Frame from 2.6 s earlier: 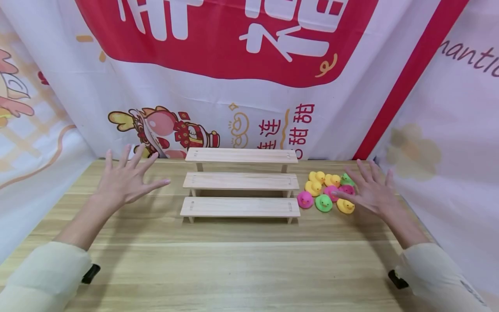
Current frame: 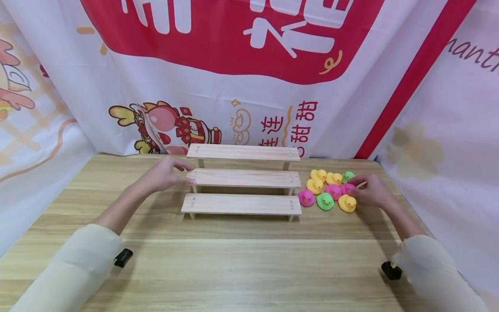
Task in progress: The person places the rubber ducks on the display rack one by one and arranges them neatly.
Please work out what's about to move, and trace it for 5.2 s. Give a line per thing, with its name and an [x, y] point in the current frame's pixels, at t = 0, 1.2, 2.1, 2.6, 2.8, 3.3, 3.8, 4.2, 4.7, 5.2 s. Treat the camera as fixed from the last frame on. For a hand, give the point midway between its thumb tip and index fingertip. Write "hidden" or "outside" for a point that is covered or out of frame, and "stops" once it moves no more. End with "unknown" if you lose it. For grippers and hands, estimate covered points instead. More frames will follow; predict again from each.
pink rubber duck: [348, 189] [334, 177] [325, 169] [314, 162] [307, 159] [291, 153] [280, 152] [273, 152] [261, 151] [251, 150]
right hand: [343, 188] [332, 174] [321, 165] [310, 159] [304, 156] [287, 149] [277, 147] [269, 146] [256, 145] [247, 145]

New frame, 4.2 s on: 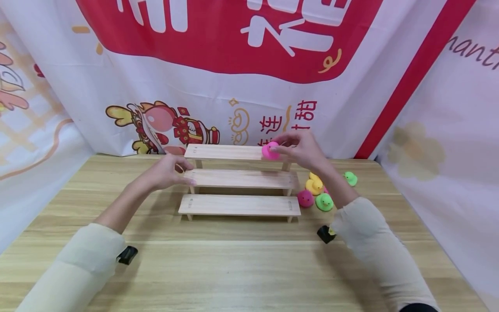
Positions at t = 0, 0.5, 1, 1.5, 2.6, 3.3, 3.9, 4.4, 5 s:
pink rubber duck: [271, 152] [259, 151] [249, 150] [237, 150] [211, 149] stops
right hand: [267, 146] [254, 145] [245, 145] [233, 144] [206, 144] [202, 142] [202, 142] [203, 141] [223, 145]

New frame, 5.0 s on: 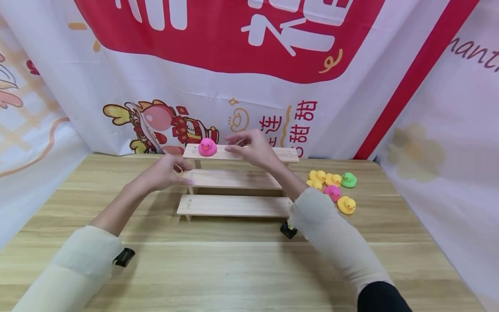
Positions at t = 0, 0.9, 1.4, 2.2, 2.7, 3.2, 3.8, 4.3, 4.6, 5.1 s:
yellow rubber duck: [346, 205] [346, 205] [346, 205] [346, 205] [346, 205] [345, 205] [346, 199] [347, 191] [342, 184] [329, 177]
right hand: [222, 145] [291, 155] [318, 169] [345, 192] [344, 197] [342, 203] [344, 196] [345, 186] [340, 179] [327, 172]

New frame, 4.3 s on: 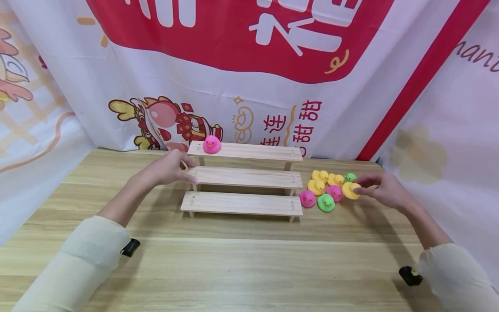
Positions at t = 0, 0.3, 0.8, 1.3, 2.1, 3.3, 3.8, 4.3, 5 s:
yellow rubber duck: [351, 191] [346, 184] [334, 177] [325, 169] [314, 155] [278, 149] [263, 148] [251, 147] [246, 146]
right hand: [348, 186] [344, 180] [331, 172] [323, 165] [312, 150] [277, 145] [260, 143] [249, 142] [243, 142]

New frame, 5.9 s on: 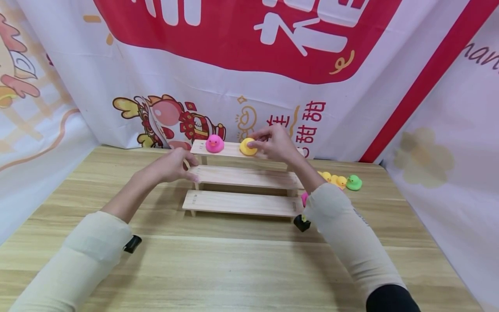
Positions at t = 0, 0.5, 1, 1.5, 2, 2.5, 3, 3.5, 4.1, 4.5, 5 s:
right hand: [244, 142] [244, 142] [244, 143] [243, 141] [262, 142] [291, 152] [310, 169] [322, 180] [326, 189] [331, 194] [335, 187]

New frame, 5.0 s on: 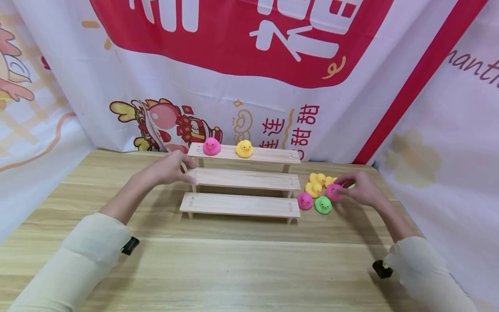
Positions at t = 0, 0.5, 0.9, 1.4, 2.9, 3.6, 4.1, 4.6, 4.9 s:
pink rubber duck: [334, 192] [328, 180] [320, 171] [314, 162] [290, 153] [276, 151] stops
right hand: [329, 187] [323, 176] [316, 167] [311, 158] [287, 149] [272, 145] stops

